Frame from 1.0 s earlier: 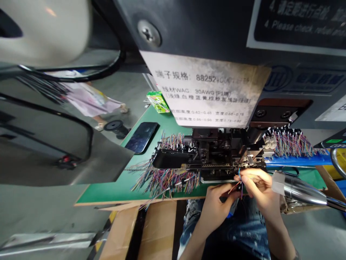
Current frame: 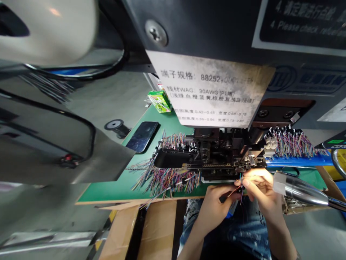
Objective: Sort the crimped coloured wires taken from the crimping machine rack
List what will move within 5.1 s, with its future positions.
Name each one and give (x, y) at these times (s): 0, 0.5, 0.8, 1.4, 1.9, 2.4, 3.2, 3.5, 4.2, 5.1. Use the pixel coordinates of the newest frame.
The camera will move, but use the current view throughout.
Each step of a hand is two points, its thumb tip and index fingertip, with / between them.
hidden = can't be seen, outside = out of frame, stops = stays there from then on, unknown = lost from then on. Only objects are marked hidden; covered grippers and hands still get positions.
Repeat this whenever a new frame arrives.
multicoloured wire bundle with black sleeve: (241, 188) (242, 184) (242, 184) (242, 183) (242, 196) (242, 184) (241, 188) (243, 189) (242, 185) (240, 187)
left hand: (237, 193)/(245, 192) (236, 189)/(246, 189) (237, 189)/(245, 191) (237, 189)/(244, 192) (239, 200)/(243, 207) (237, 190)/(245, 188) (239, 195)/(242, 201) (241, 196)/(243, 204) (239, 194)/(242, 201) (235, 191)/(241, 193)
right hand: (243, 179)/(244, 178) (242, 175)/(239, 174) (242, 174)/(237, 173) (242, 177)/(238, 175) (243, 187)/(243, 191) (242, 175)/(239, 173) (242, 179)/(239, 179) (243, 179)/(241, 175) (244, 173)/(239, 171) (240, 175)/(239, 175)

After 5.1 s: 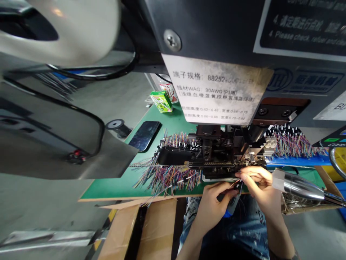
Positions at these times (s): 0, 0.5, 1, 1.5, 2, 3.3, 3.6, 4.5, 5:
multicoloured wire bundle with black sleeve: (240, 185) (239, 183) (240, 193) (242, 184) (241, 184) (246, 203) (246, 204) (243, 215) (240, 221)
left hand: (235, 189)/(241, 191) (234, 188)/(239, 191) (239, 197)/(240, 205) (238, 192)/(240, 195) (238, 193)/(239, 198) (245, 213)/(247, 202) (245, 203)/(249, 201) (238, 198)/(239, 198) (241, 195)/(240, 200)
right hand: (240, 173)/(239, 173) (240, 172)/(238, 171) (242, 180)/(241, 186) (242, 173)/(240, 170) (242, 171)/(238, 170) (255, 210)/(255, 205) (252, 209)/(253, 205) (245, 219)/(241, 228) (245, 225)/(239, 236)

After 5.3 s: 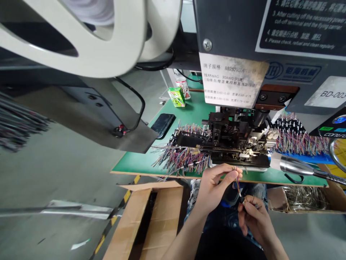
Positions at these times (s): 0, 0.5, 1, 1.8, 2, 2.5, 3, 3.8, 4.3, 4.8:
multicoloured wire bundle with black sleeve: (240, 196) (240, 197) (238, 194) (229, 181) (227, 179) (226, 180) (226, 178) (227, 196) (230, 194) (227, 198)
left hand: (240, 171)/(242, 174) (241, 174)/(237, 175) (238, 170)/(238, 170) (200, 177)/(198, 177) (197, 175)/(196, 175) (197, 176)/(195, 176) (196, 174)/(194, 176) (226, 167)/(220, 170) (229, 167)/(225, 166) (231, 171)/(228, 172)
right hand: (244, 201)/(238, 212) (243, 203)/(237, 214) (241, 200)/(234, 207) (253, 180)/(248, 181) (251, 176)/(248, 175) (246, 172)/(249, 182) (249, 171)/(250, 182) (231, 211)/(231, 214) (233, 206)/(233, 211) (293, 176)/(291, 173)

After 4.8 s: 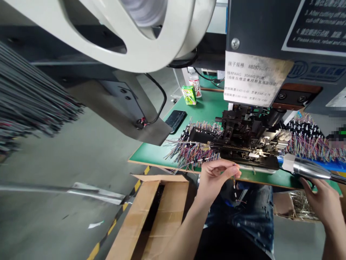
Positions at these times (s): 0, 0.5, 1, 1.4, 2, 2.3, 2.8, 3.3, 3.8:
multicoloured wire bundle with black sleeve: (236, 194) (237, 205) (236, 223) (231, 227) (230, 222) (229, 222) (229, 221) (232, 215) hidden
black scissors: (304, 181) (301, 184) (292, 209) (277, 205) (269, 197) (269, 197) (267, 195) (281, 199) hidden
left hand: (241, 168)/(238, 169) (246, 178)/(244, 179) (262, 193)/(256, 195) (261, 195)/(250, 199) (258, 191)/(249, 194) (259, 191)/(249, 193) (256, 190)/(248, 194) (253, 189)/(249, 193) (254, 185)/(258, 192)
right hand: (302, 181)/(300, 177) (306, 187)/(306, 184) (302, 251)/(268, 192) (262, 227)/(250, 205) (260, 214)/(252, 208) (254, 204)/(256, 211) (257, 214)/(253, 205) (268, 200)/(264, 190) (300, 174)/(290, 170)

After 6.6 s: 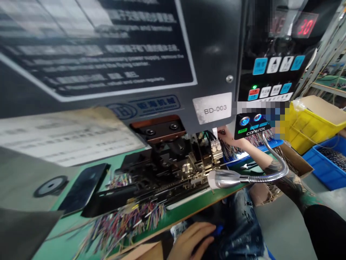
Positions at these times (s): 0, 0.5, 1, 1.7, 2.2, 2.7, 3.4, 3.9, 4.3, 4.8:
multicoloured wire bundle with black sleeve: hidden hidden (149, 231) (191, 235) (206, 223) (207, 227) (208, 241) (214, 257) (224, 240) (213, 230)

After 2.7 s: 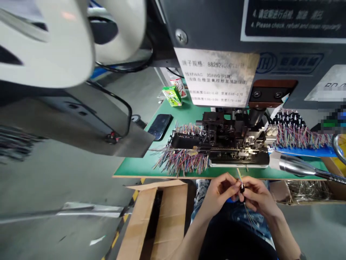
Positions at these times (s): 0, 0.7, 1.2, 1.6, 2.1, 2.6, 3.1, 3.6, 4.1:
multicoloured wire bundle with black sleeve: (242, 188) (243, 198) (247, 211) (256, 205) (246, 194) (256, 180) (239, 175) (235, 184) (243, 179)
left hand: (242, 186)/(236, 190) (248, 204)/(240, 204) (256, 203)/(245, 204) (261, 206)/(255, 206) (243, 189)/(242, 196) (253, 174)/(253, 182) (237, 179)/(233, 187) (238, 197)/(239, 191) (248, 192)/(246, 189)
right hand: (242, 191)/(236, 189) (242, 203)/(235, 199) (247, 208)/(241, 207) (259, 205)/(249, 204) (250, 194)/(245, 195) (254, 182)/(251, 180) (239, 177)/(237, 174) (236, 180)/(232, 181) (243, 167)/(242, 169)

